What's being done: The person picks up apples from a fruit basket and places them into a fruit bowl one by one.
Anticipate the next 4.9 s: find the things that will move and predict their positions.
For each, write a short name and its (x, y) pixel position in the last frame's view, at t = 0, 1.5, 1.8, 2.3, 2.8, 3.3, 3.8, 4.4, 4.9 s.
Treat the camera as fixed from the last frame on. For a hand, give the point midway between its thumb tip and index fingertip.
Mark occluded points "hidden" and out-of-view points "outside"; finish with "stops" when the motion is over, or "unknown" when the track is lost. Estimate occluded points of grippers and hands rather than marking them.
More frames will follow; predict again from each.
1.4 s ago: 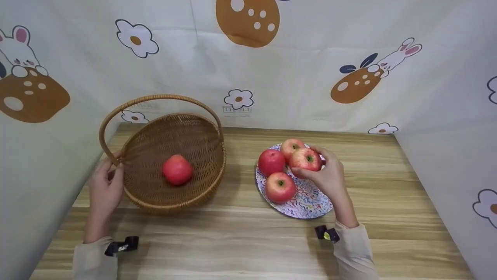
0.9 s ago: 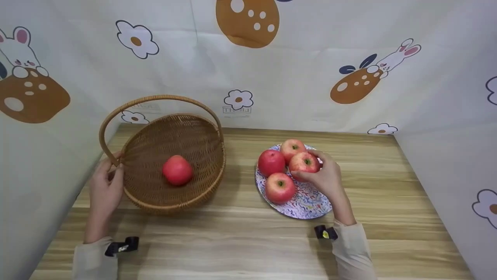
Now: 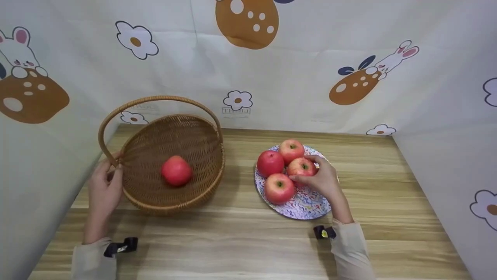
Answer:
right hand: (296, 169) (300, 166) (301, 164) (302, 161) (299, 161) (294, 162) (288, 163) (273, 162) (256, 160)

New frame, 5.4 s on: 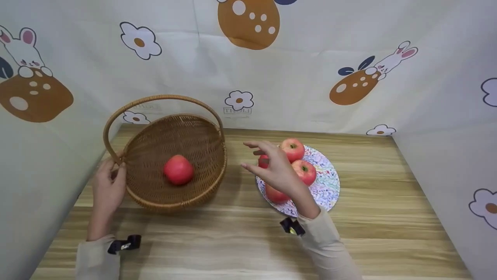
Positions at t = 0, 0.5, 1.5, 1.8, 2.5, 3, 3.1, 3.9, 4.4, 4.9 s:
red-yellow apple: (179, 170) (179, 170) (179, 170) (179, 170) (179, 170) (179, 170) (179, 170) (179, 170) (174, 171) (169, 171)
right hand: (240, 156) (227, 154) (207, 155) (201, 156) (192, 155) (189, 153) (188, 153) (185, 156) (179, 163) (172, 170)

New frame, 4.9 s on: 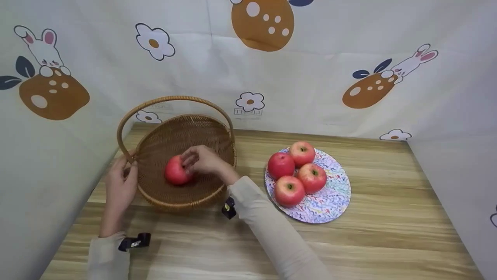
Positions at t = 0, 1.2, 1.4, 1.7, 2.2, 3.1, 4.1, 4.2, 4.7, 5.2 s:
red-yellow apple: (179, 170) (176, 169) (177, 170) (177, 170) (178, 169) (179, 166) (180, 166) (181, 165) (187, 163) (189, 163)
right hand: (182, 170) (170, 167) (169, 166) (169, 167) (170, 168) (170, 164) (172, 166) (174, 166) (180, 164) (181, 164)

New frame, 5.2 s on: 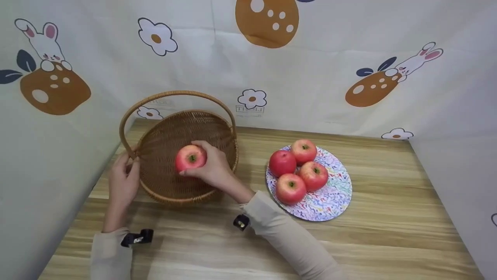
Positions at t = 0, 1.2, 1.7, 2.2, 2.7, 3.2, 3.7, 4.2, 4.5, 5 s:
red-yellow apple: (191, 159) (195, 162) (198, 163) (202, 165) (208, 167) (216, 166) (224, 166) (229, 167) (235, 164) (242, 160)
right hand: (183, 160) (186, 162) (189, 163) (193, 165) (200, 166) (208, 166) (215, 166) (222, 165) (228, 161) (235, 156)

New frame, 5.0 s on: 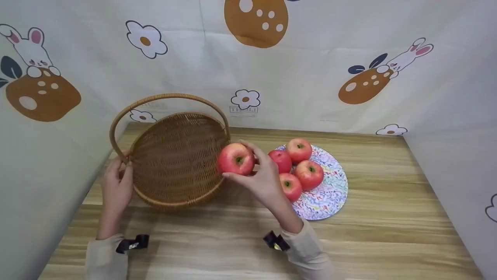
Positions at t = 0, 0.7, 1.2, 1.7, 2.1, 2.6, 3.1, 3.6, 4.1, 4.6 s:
red-yellow apple: (236, 161) (253, 151) (265, 146) (277, 142) (284, 141) (295, 139) (304, 139) (313, 139) (319, 141) (324, 142)
right hand: (229, 158) (247, 149) (261, 145) (273, 140) (279, 139) (292, 137) (301, 136) (311, 136) (316, 137) (321, 139)

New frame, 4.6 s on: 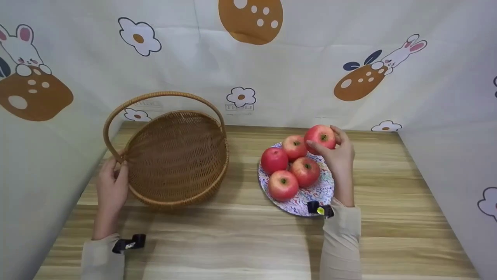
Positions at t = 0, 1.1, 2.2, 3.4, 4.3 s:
red-yellow apple: (320, 139) (323, 148) (322, 154) stops
right hand: (317, 136) (319, 144) (320, 151) (325, 148) (327, 141)

